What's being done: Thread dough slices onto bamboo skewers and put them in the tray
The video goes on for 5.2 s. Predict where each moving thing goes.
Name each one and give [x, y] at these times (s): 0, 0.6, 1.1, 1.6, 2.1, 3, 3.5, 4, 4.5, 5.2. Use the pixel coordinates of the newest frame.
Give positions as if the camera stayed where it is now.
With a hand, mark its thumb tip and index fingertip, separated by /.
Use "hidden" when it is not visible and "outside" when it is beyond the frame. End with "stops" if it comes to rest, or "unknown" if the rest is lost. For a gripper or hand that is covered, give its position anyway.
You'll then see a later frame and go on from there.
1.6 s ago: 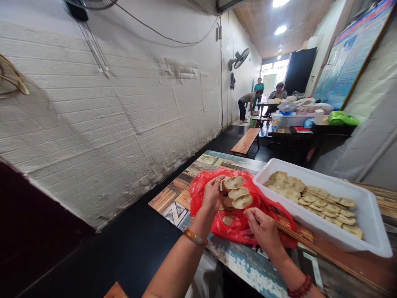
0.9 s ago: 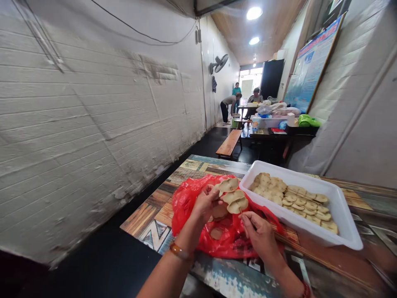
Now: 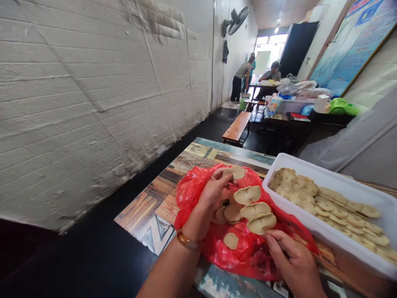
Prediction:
pale dough slice: [234, 173] [236, 175] [238, 175] [238, 176] [239, 177] [237, 177] [238, 179] [240, 180] stops
left hand: [235, 175]/[233, 175] [237, 176]/[236, 176] [239, 177]/[239, 177] [239, 180]/[240, 179] [242, 180]/[240, 180] [239, 180]/[235, 177] [238, 179]/[234, 179] [238, 179]/[235, 178] stops
right hand: [269, 239]/[264, 241] [266, 239]/[260, 238] [265, 237]/[260, 238] [266, 236]/[260, 238] [267, 235]/[261, 237] [267, 236]/[262, 234] [269, 235]/[263, 232] [268, 235]/[262, 231] [267, 235]/[261, 234] [269, 235]/[261, 234]

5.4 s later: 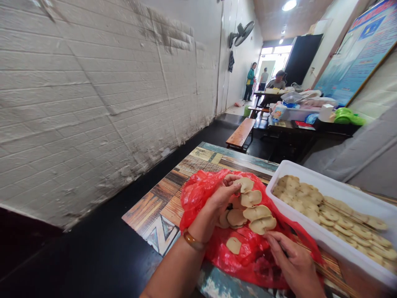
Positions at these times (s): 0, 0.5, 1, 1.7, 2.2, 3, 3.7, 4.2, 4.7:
right hand: [271, 239]/[264, 239] [270, 240]/[263, 237] [269, 241]/[263, 236] [269, 240]/[263, 240] [267, 238]/[264, 247] stops

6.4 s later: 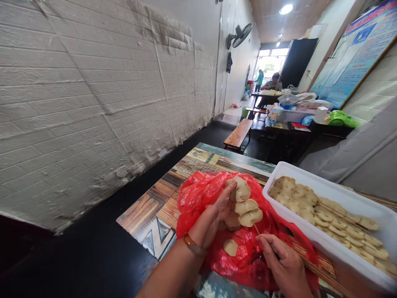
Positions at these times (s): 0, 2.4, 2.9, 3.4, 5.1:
bamboo skewer with dough slices: [247, 207] [253, 206] [255, 206] [256, 207] [246, 208]

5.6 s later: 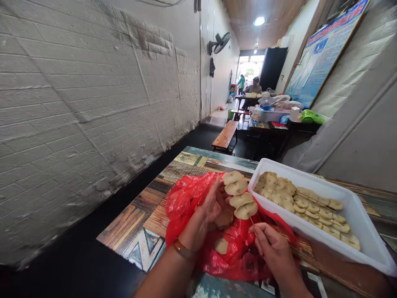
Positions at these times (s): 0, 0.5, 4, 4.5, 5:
left hand: [221, 180]/[231, 183] [240, 194]/[244, 187] [214, 241]/[215, 233] [212, 241]/[214, 232] [209, 243]/[212, 234]

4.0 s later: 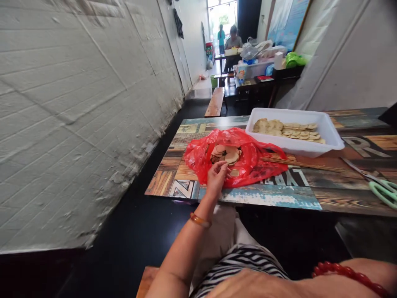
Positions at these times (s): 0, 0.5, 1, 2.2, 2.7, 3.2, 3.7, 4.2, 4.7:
thin bamboo skewer: hidden hidden hidden hidden [218, 175] [224, 172] [255, 185] [265, 162] [257, 172]
left hand: [226, 164]/[226, 163] [225, 165]/[224, 163] [223, 167]/[223, 165] [234, 189]/[233, 189] [179, 183]/[181, 190] [186, 186]/[187, 195] [215, 183]/[214, 191] [229, 163]/[231, 164] [226, 161]/[226, 156]

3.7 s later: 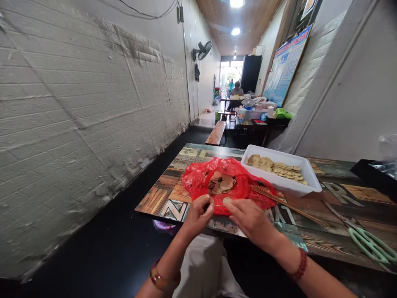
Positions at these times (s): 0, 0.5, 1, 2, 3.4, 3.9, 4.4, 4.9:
thin bamboo skewer: [249, 212] [259, 194] [252, 203] [255, 205] [259, 204] [259, 204] stops
pale dough slice: hidden [227, 179] [228, 183] [231, 184] [234, 181] [233, 180] [236, 180] [239, 178]
pale dough slice: hidden hidden hidden hidden hidden [232, 189] [230, 184] [227, 179]
left hand: [214, 204]/[212, 212] [228, 188]/[229, 190] [225, 187]/[225, 183] [227, 181]/[229, 178] [232, 179]/[230, 180] [230, 181]/[227, 178] [239, 186]/[238, 180] [231, 181]/[234, 179]
right hand: [233, 216]/[224, 205] [239, 186]/[232, 185] [235, 179]/[230, 180] [237, 178]/[236, 179] [238, 178]/[239, 180] [239, 179]/[239, 182] [240, 179]/[241, 183] [243, 175]/[244, 179]

